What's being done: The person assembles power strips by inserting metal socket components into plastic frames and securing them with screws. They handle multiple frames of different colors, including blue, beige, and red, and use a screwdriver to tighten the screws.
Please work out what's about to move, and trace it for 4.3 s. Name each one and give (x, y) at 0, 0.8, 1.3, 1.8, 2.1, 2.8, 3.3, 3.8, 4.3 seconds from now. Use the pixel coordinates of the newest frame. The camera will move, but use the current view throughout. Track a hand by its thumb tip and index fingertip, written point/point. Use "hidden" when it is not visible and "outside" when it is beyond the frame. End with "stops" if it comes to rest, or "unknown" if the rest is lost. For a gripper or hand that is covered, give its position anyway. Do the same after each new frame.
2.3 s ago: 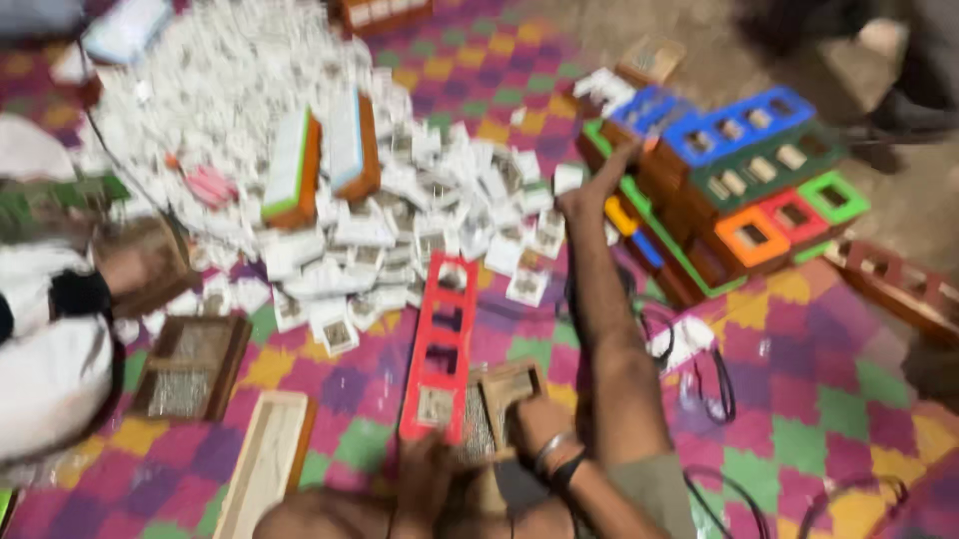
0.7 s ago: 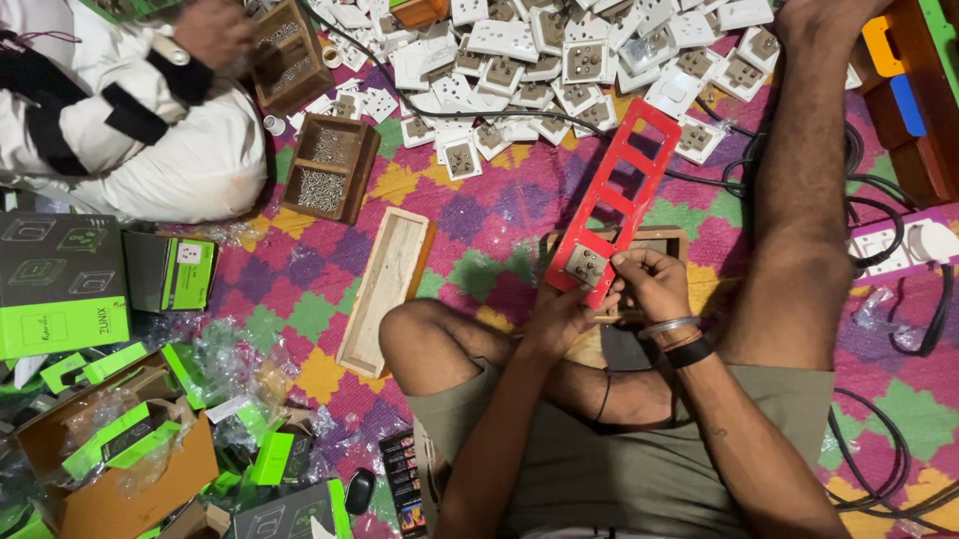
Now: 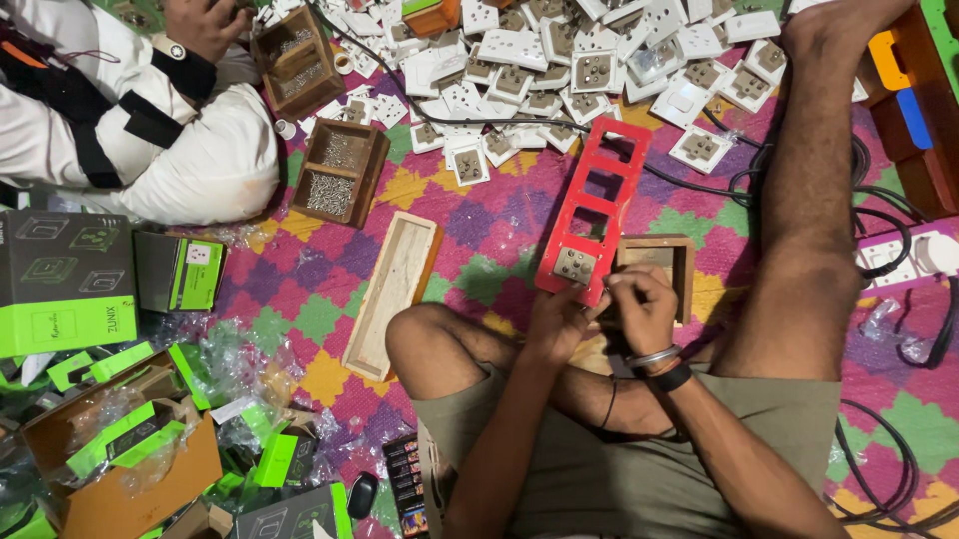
red plastic frame with socket: (595, 210) (599, 199) (611, 204) (599, 202) (602, 191) (665, 244) (668, 239) (669, 225) (672, 230)
left hand: (578, 286)/(579, 269) (581, 287)/(576, 264) (592, 284)/(591, 261) (582, 275)/(585, 246) (582, 270)/(580, 242) (611, 328)/(608, 282) (616, 318)/(614, 273) (615, 305)/(613, 264) (617, 308)/(619, 264)
right hand: (613, 277)/(615, 261) (643, 307)/(647, 306) (638, 300)/(639, 299) (627, 292)/(629, 272) (624, 285)/(624, 275) (630, 278)/(630, 272) (630, 274)/(632, 269) (629, 260)/(639, 258) (637, 251)/(649, 252)

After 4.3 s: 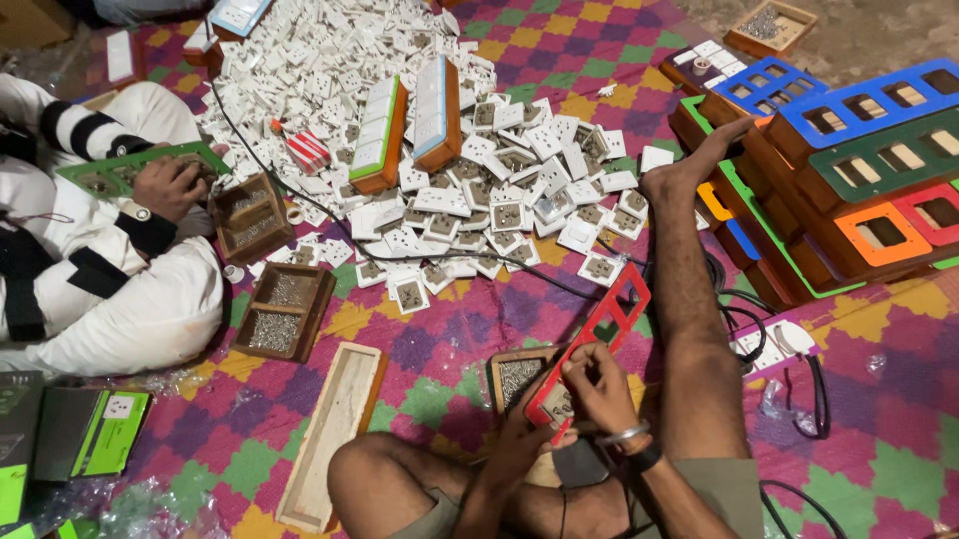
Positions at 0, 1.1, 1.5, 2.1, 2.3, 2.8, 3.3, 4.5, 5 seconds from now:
red plastic frame with socket: (590, 346) (611, 345) (602, 348) (523, 309) (528, 306) (528, 322) (541, 318) (515, 316) (516, 315)
left hand: (557, 423)/(553, 381) (559, 432)/(548, 394) (551, 429)/(534, 399) (494, 399)/(479, 383) (504, 395)/(487, 379) (515, 412)/(494, 396) (525, 408)/(502, 394) (514, 399)/(490, 382) (512, 402)/(490, 387)
right hand: (565, 367)/(575, 367) (581, 363)/(594, 362) (570, 360)/(579, 356) (582, 412)/(582, 411) (581, 407)/(581, 404) (556, 399)/(553, 402) (541, 399)/(539, 404) (534, 416)/(534, 400) (561, 410)/(561, 409)

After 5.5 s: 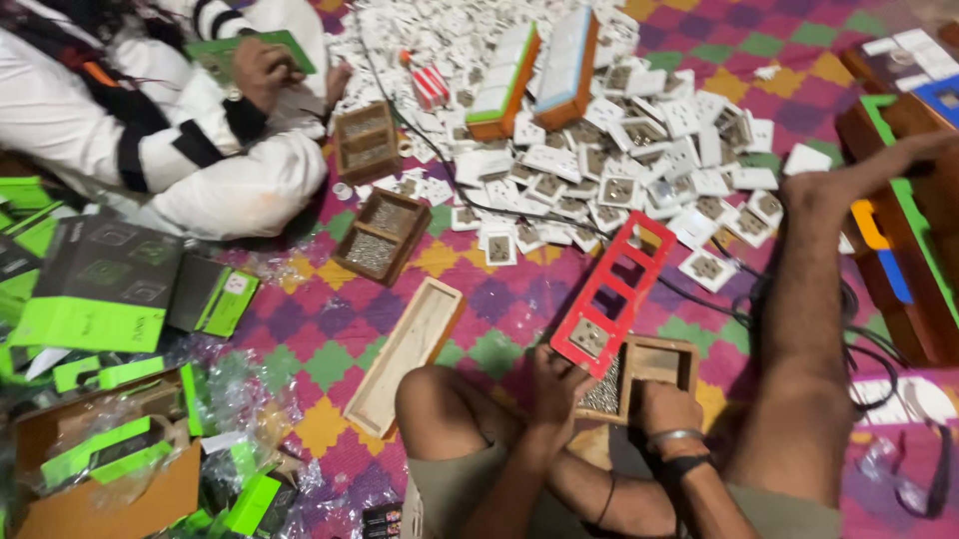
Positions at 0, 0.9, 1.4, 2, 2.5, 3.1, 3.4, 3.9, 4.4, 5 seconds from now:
red plastic frame with socket: (613, 293) (625, 293) (635, 297) (639, 301) (656, 309) (675, 319) (675, 316) (674, 315) (676, 316) (691, 319)
left hand: (586, 363)/(563, 344) (589, 364)/(569, 346) (595, 367)/(575, 349) (599, 369)/(580, 351) (606, 381)/(586, 354) (617, 393)/(604, 365) (618, 393)/(604, 366) (617, 394)/(604, 368) (615, 398)/(608, 368) (622, 400)/(613, 370)
right hand: (648, 396)/(650, 395) (654, 398)/(648, 381) (658, 385)/(656, 373) (655, 370)/(657, 361) (651, 362)/(652, 356) (623, 374)/(624, 361) (622, 374)/(623, 361) (621, 371)/(626, 359) (621, 372)/(628, 364) (635, 364)/(652, 371)

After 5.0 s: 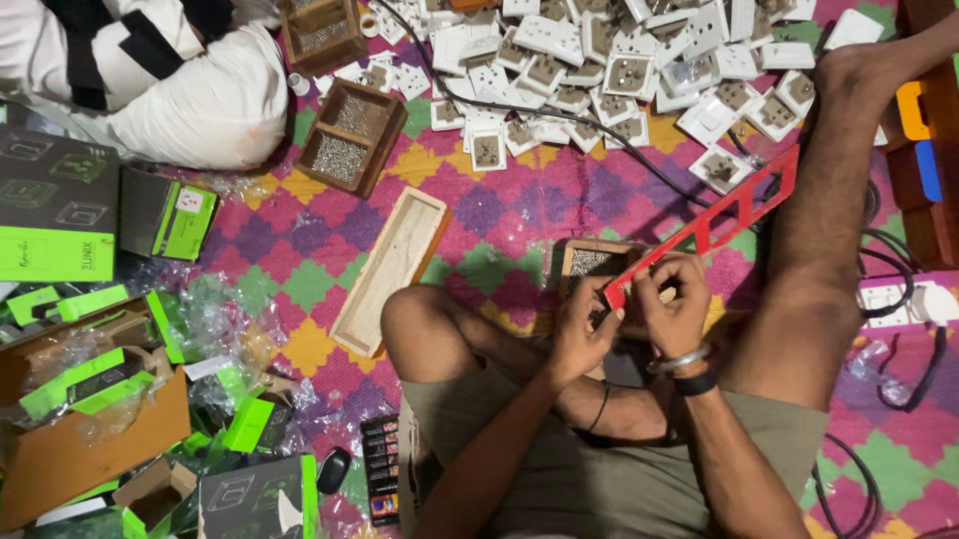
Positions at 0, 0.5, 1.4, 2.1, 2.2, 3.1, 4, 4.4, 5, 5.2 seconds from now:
red plastic frame with socket: (701, 226) (687, 221) (623, 203) (610, 219) (612, 213) (658, 252) (651, 221) (621, 203) (614, 203) (630, 201)
white square switch module: (719, 168) (719, 168) (719, 168) (737, 164) (744, 162) (607, 275) (631, 238) (607, 224) (605, 225) (619, 220)
left hand: (620, 314)/(611, 284) (615, 310)/(612, 287) (580, 279)/(532, 234) (575, 274)/(524, 239) (576, 273)/(527, 238) (603, 298)/(566, 252) (606, 277)/(564, 227) (592, 269)/(546, 219) (588, 273)/(545, 220) (606, 264)/(568, 207)
right hand: (635, 277)/(654, 284) (674, 268)/(672, 271) (664, 262)/(656, 276) (743, 171)/(742, 154) (755, 181)/(750, 159) (627, 286)/(637, 267) (813, 138)/(853, 95) outside outside (809, 124)/(801, 116)

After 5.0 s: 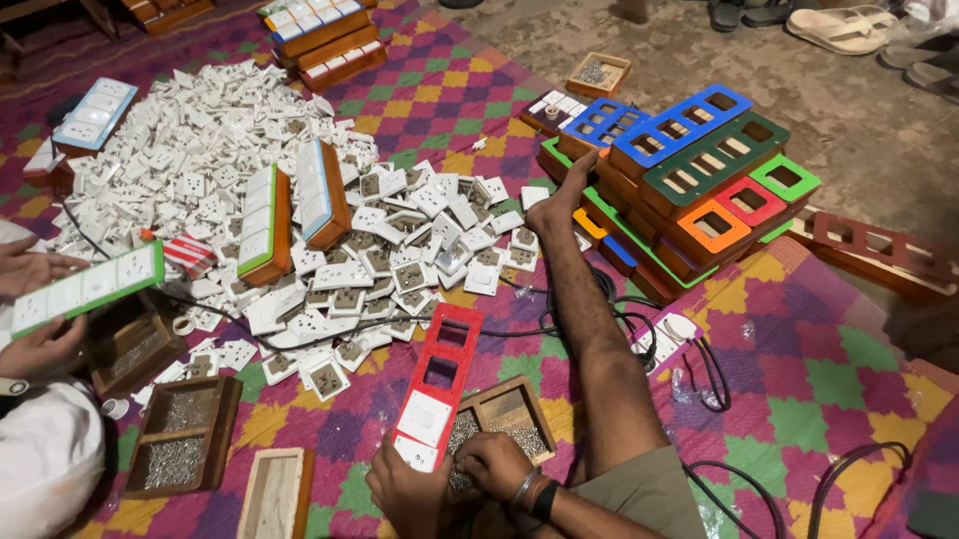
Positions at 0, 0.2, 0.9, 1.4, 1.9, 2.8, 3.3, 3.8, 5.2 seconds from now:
red plastic frame with socket: (436, 388) (444, 382) (474, 402) (470, 395) (474, 392) (423, 385) (437, 396) (455, 402) (430, 391)
white square switch module: (424, 416) (429, 411) (448, 437) (444, 435) (448, 433) (405, 430) (416, 435) (431, 440) (411, 437)
left hand: (446, 455)/(388, 431) (453, 441)/(397, 413) (465, 458)/(410, 438) (465, 460)/(407, 441) (469, 463)/(408, 441) (436, 462)/(368, 450) (439, 465)/(378, 448) (442, 467)/(394, 446) (442, 463)/(377, 450)
right hand: (591, 159)/(585, 164) (520, 283)/(517, 278) (496, 432)/(493, 430) (490, 427)/(499, 427) (488, 424)/(492, 430) (466, 466)/(472, 457) (467, 469)/(463, 461) (468, 460)/(467, 457) (465, 494)/(466, 482)

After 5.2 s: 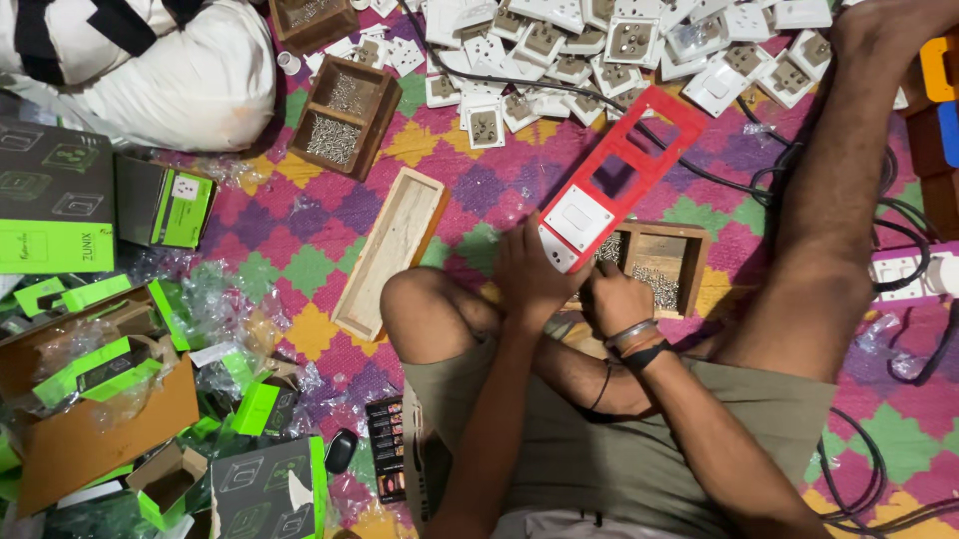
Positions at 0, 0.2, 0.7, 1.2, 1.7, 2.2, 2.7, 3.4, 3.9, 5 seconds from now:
red plastic frame with socket: (617, 180) (616, 182) (673, 246) (678, 252) (621, 188) (619, 192) (627, 204) (667, 242) (660, 248) (673, 219)
white square switch module: (578, 217) (578, 218) (630, 261) (633, 269) (581, 220) (579, 223) (589, 231) (622, 257) (608, 270) (624, 252)
left hand: (589, 256)/(534, 210) (587, 258)/(534, 212) (615, 292)/(591, 233) (615, 298)/(598, 238) (584, 260)/(537, 212) (581, 257)/(533, 212) (585, 265)/(545, 215) (607, 299)/(587, 233) (606, 298)/(594, 238) (623, 287)/(592, 245)
right hand: (589, 292)/(596, 282) (594, 284)/(598, 279) (662, 247)/(659, 243) (658, 246)/(660, 244) (615, 274)/(620, 271) (589, 285)/(592, 283) (623, 263)/(635, 276) (625, 259)/(620, 253) (618, 254)/(627, 247) (682, 235)/(669, 244)

